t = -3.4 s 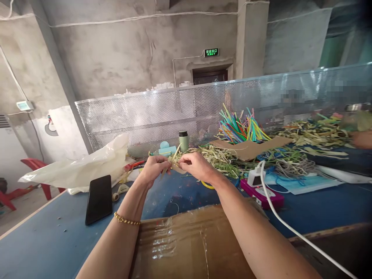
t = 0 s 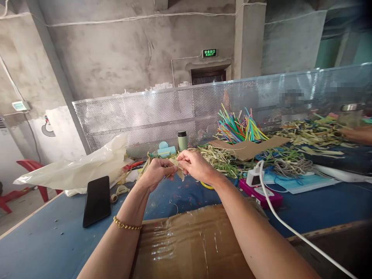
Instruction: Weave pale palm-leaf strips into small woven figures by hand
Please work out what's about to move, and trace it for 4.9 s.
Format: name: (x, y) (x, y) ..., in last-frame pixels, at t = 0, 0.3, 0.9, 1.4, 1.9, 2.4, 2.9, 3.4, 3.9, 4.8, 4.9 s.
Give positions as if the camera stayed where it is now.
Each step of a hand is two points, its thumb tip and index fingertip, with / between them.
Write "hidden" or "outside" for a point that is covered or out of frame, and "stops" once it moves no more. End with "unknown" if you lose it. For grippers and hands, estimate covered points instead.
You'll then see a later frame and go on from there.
pale palm-leaf strip weaving: (176, 164) (178, 169) (188, 181) (178, 165) (178, 167) (174, 159) stops
left hand: (180, 169)/(176, 175) (181, 176)/(177, 181) (190, 188)/(185, 193) (182, 171)/(177, 177) (182, 171)/(175, 179) (173, 160)/(170, 169) (179, 161)/(177, 169) stops
right hand: (178, 162)/(179, 164) (177, 166)/(179, 171) (172, 161)/(174, 165) (182, 160)/(186, 170) (184, 167)/(182, 169) (184, 151)/(185, 157) (178, 154)/(181, 158) (178, 154)/(181, 154) (176, 152)/(178, 155) (174, 157)/(180, 160) (173, 157)/(179, 160)

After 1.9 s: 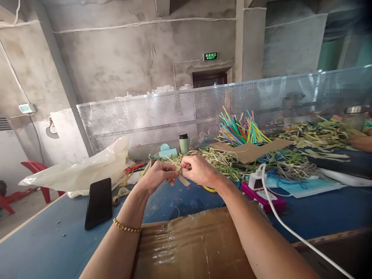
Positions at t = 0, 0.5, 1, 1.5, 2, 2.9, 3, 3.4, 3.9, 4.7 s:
pale palm-leaf strip weaving: (179, 170) (175, 162) (178, 160) stops
left hand: (183, 174)/(177, 181) (175, 163)/(172, 171) (181, 164)/(179, 172) (181, 163)/(178, 172) (182, 163)/(177, 171) (182, 163)/(176, 171) (182, 164)/(176, 171) (180, 159)/(177, 172) (182, 159)/(174, 174) (180, 157)/(180, 165)
right hand: (185, 170)/(183, 172) (185, 154)/(187, 160) (179, 157)/(182, 161) (179, 156)/(183, 157) (177, 155)/(180, 157) (176, 159)/(181, 163) (175, 159)/(181, 163) (175, 160)/(182, 163) (177, 158)/(181, 160) (179, 154)/(183, 156)

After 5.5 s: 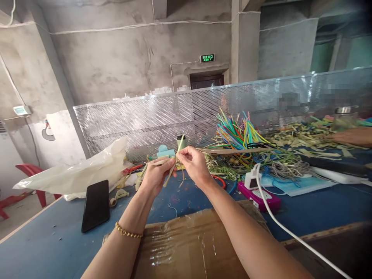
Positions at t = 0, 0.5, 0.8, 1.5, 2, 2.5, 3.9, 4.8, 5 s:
left hand: (179, 159)/(176, 166) (174, 156)/(170, 165) (170, 156)/(166, 163) (173, 156)/(170, 164) (171, 156)/(169, 160) (175, 158)/(173, 163) (177, 162)/(174, 166) (182, 162)/(180, 165) (182, 163)/(180, 165)
right hand: (179, 152)/(181, 155) (172, 167)/(175, 174) (172, 170)/(175, 175) (172, 162)/(174, 171) (174, 158)/(178, 166) (178, 161)/(177, 165) (177, 161)/(178, 163) (177, 153)/(178, 158) (178, 151)/(178, 157)

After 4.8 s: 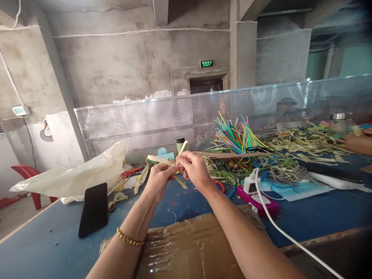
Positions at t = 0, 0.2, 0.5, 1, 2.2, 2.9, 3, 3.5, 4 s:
left hand: (181, 166)/(180, 169) (182, 167)/(180, 169) (180, 168)/(179, 170) (179, 169)/(175, 174) (180, 169)/(177, 175) (174, 164)/(171, 168) (174, 164)/(171, 168) (174, 162)/(173, 167) (179, 166)/(177, 168)
right hand: (177, 157)/(177, 162) (178, 155)/(178, 161) (177, 155)/(177, 160) (186, 152)/(185, 157) (175, 158)/(175, 165) (174, 168)/(174, 172) (175, 169)/(175, 173) (172, 164)/(175, 170) (175, 160)/(177, 166)

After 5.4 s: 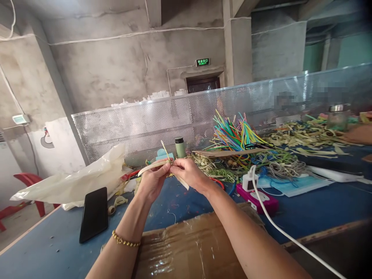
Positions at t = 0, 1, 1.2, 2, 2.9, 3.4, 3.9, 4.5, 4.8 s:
pale palm-leaf strip weaving: (170, 163) (165, 165) (164, 164) (169, 165) (168, 165) (168, 166) (169, 168) (177, 169) (177, 168)
left hand: (173, 164)/(172, 160) (166, 161)/(165, 163) (166, 162)/(167, 162) (171, 166)/(167, 170) (170, 165)/(169, 169) (172, 167)/(169, 172) (174, 169)/(171, 173) (178, 171)/(178, 171) (182, 171)/(181, 169)
right hand: (167, 167)/(172, 175) (160, 167)/(173, 178) (168, 161)/(173, 173) (169, 166)/(172, 171) (169, 167)/(174, 170) (172, 170)/(173, 173) (172, 165)/(173, 169) (173, 158)/(179, 165) (173, 158)/(179, 165)

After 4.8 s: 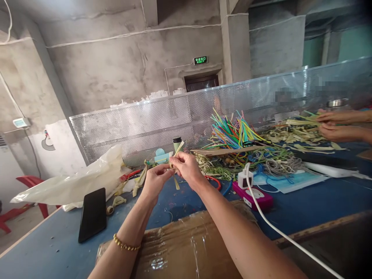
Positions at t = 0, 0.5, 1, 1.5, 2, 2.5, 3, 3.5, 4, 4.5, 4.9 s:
pale palm-leaf strip weaving: (173, 167) (164, 165) (166, 167) (168, 164) stops
left hand: (177, 170)/(176, 168) (169, 166)/(170, 165) (167, 168)/(167, 169) (169, 164)/(171, 165) (173, 166)/(173, 170) (173, 165)/(173, 170) (173, 169)/(175, 169) (170, 167)/(167, 165) (170, 168)/(165, 160) (168, 168)/(165, 160) (169, 168)/(169, 165)
right hand: (168, 157)/(174, 164) (167, 161)/(167, 165) (170, 166)/(171, 169) (170, 167)/(172, 170) (168, 161)/(172, 167) (170, 159)/(172, 164) (167, 157)/(173, 162) (166, 165)/(167, 165) (167, 169)/(167, 166) (169, 168)/(167, 165) (167, 160)/(169, 163)

